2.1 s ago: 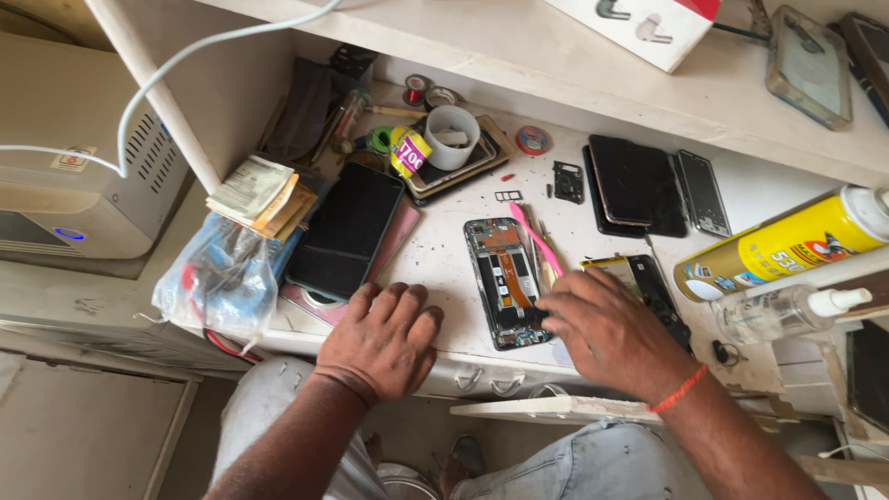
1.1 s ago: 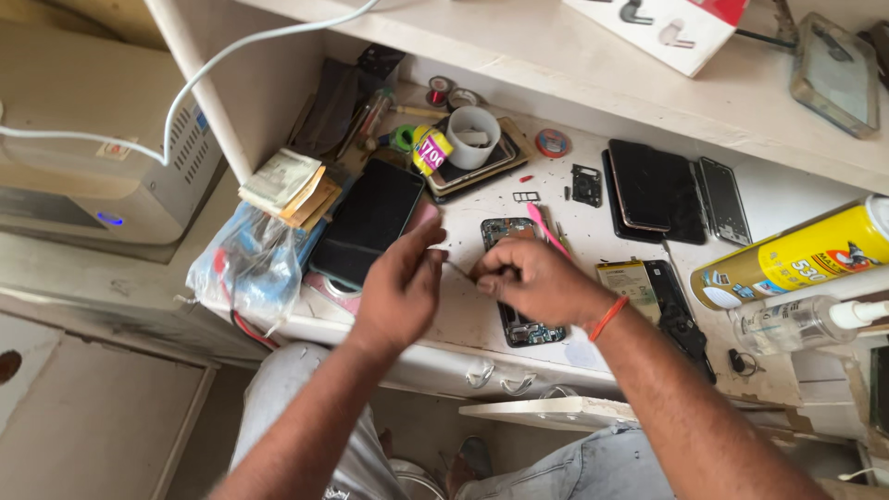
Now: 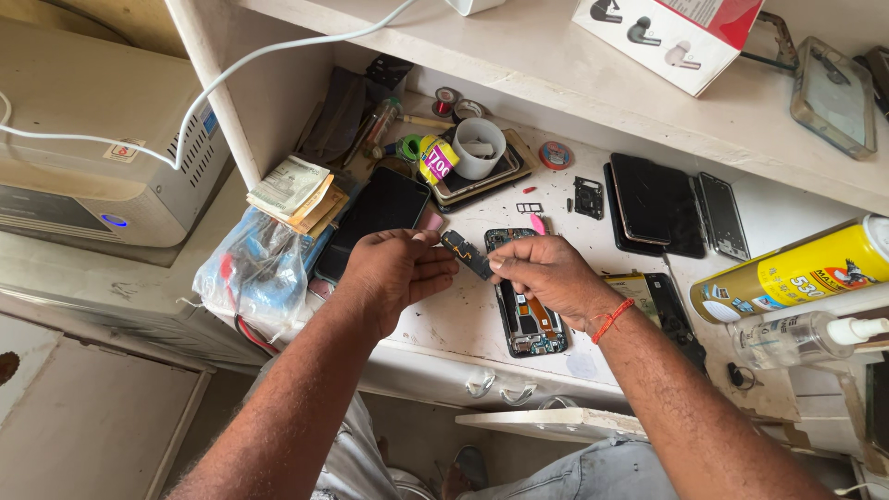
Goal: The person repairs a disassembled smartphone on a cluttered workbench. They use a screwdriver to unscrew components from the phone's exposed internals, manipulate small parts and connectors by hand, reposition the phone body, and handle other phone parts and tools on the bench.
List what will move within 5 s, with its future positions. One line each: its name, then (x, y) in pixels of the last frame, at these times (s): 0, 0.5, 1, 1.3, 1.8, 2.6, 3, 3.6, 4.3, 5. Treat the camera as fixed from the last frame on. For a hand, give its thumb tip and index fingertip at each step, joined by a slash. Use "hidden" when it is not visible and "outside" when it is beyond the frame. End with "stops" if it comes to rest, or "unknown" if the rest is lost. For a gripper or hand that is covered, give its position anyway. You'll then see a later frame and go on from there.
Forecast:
small black plastic speaker cover: (468, 254) (514, 298) (572, 353) (571, 352) (566, 355) (555, 360) (545, 359) (559, 369) (568, 375) (547, 370)
opened smartphone body with orange flex cable: (525, 294) (525, 294) (525, 294) (550, 300) (551, 301) (549, 304) (547, 301) (555, 306) (559, 308) (526, 301)
left hand: (431, 230)/(440, 240) (462, 272)/(459, 277) (534, 378)/(522, 339) (531, 373)/(525, 337) (522, 364)/(525, 341) (509, 355)/(517, 344) (506, 363)/(509, 354) (490, 392)/(523, 361) (517, 389)/(521, 373) (497, 415)/(514, 370)
right hand: (495, 267)/(488, 268) (579, 332)/(573, 313) (587, 360)/(583, 340) (587, 364)/(582, 345) (577, 366)/(572, 348) (575, 373)/(563, 371) (558, 365)/(535, 352) (561, 372)/(528, 354) (549, 413)/(549, 362) (493, 331)/(476, 324)

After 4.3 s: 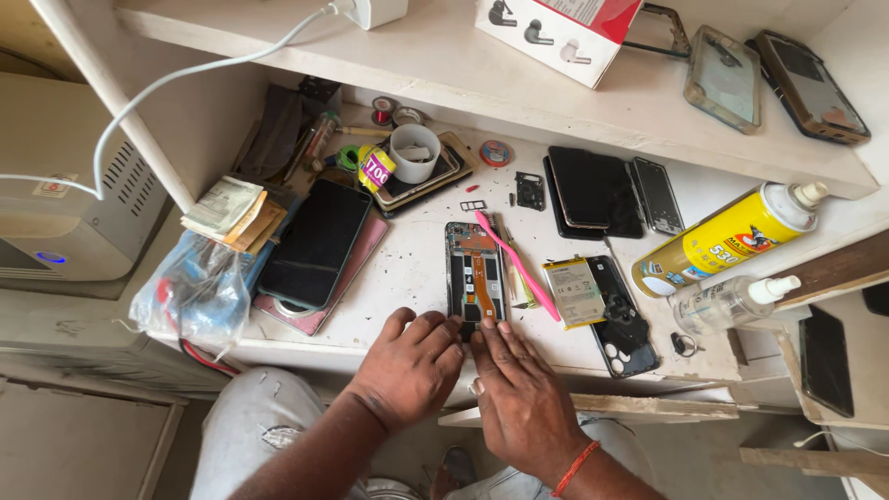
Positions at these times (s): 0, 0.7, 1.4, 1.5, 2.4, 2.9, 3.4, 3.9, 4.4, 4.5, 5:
small black plastic speaker cover: (471, 331) (460, 328) (450, 326) stops
opened smartphone body with orange flex cable: (476, 276) (455, 274) stops
left hand: (452, 363)/(454, 347) (438, 392)/(450, 346) (430, 388)/(443, 333) (430, 387)/(444, 335) (429, 375)/(447, 332) stops
right hand: (484, 382)/(482, 334) (423, 309)/(407, 303) (410, 291)/(409, 285) (432, 272)/(436, 270) (467, 321)/(464, 316) (464, 322)/(463, 317) (465, 319)/(467, 317) (464, 312)/(469, 309) (463, 313)/(461, 311) (463, 318)/(462, 313) (467, 329)/(460, 319)

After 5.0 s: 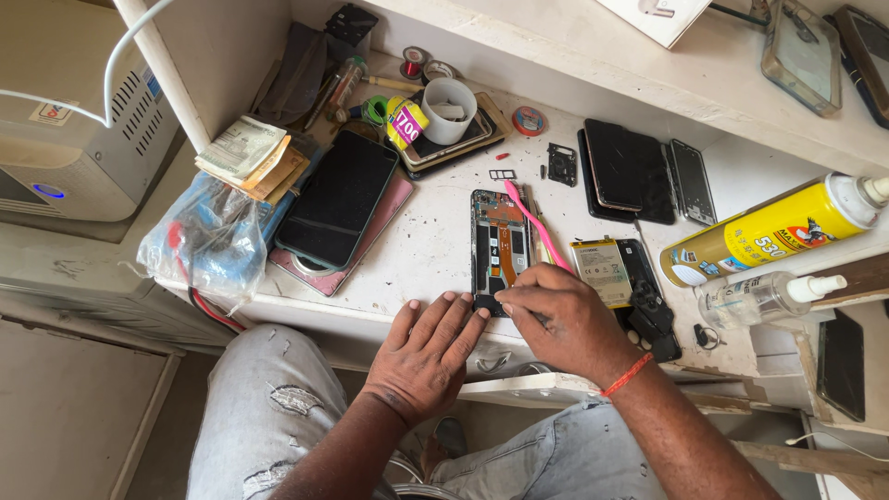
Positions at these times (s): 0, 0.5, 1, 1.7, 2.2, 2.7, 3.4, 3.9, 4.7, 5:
left hand: (457, 357)/(481, 309) (457, 359)/(480, 310) (457, 359)/(480, 310) (457, 358)/(480, 309) (459, 360)/(481, 309) (461, 364)/(482, 309) (462, 363)/(485, 310) (463, 364)/(485, 310) (485, 329)/(488, 286) (478, 320)/(477, 283)
right hand: (508, 311)/(501, 299) (502, 299)/(506, 297) (503, 299)/(508, 295) (503, 300)/(505, 301) (503, 299)/(504, 297) (502, 298)/(504, 297) (505, 299)/(507, 300) (512, 295)/(504, 292) (448, 223)/(442, 217) (437, 214)/(439, 216)

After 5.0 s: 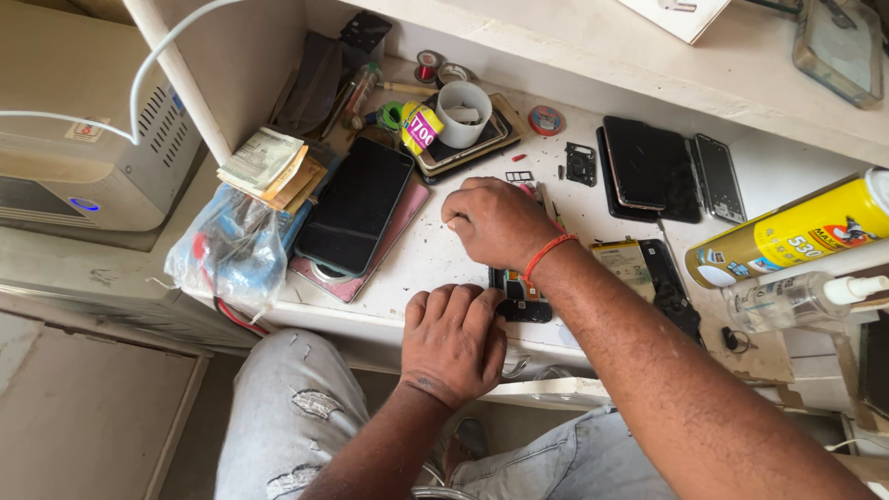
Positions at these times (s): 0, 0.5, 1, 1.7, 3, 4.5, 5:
left hand: (496, 328)/(494, 291) (501, 328)/(496, 293) (505, 322)/(499, 293) (507, 344)/(510, 309) (500, 340)/(501, 302) (504, 353)/(512, 308) (500, 352)/(505, 309)
right hand: (453, 221)/(455, 223) (511, 254)/(517, 248) (572, 316)/(577, 308) (541, 315)/(543, 307) (525, 316)/(521, 302) (539, 330)/(535, 317) (527, 312)/(528, 306)

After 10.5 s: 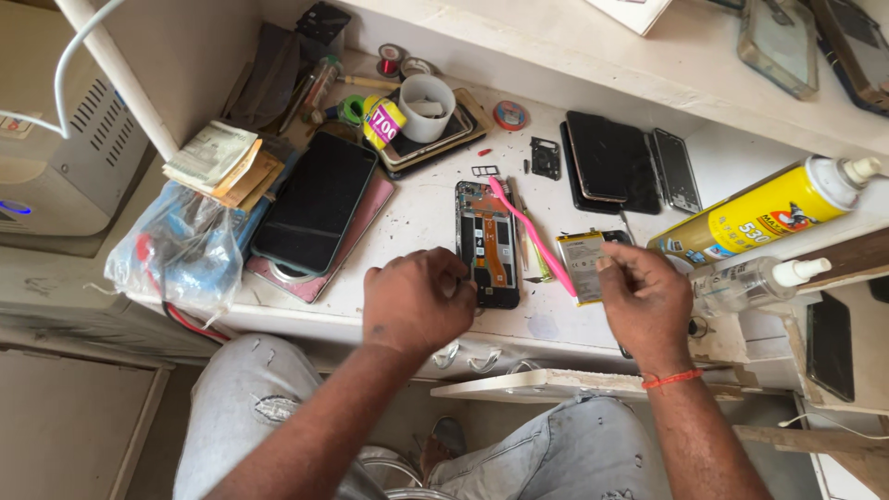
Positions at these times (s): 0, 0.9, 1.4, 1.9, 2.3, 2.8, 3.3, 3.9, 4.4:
yellow-green precision screwdriver: (536, 254) (616, 265) (602, 264) (556, 267) (555, 266) (522, 262) (514, 254) stops
right hand: (598, 263)/(599, 249) (610, 264)/(619, 255) (581, 265)/(665, 215) (522, 272)/(600, 226) (520, 275)/(591, 228) (493, 272)/(525, 222) (491, 257)/(510, 235) (484, 261)/(503, 227) (495, 249)/(510, 192)

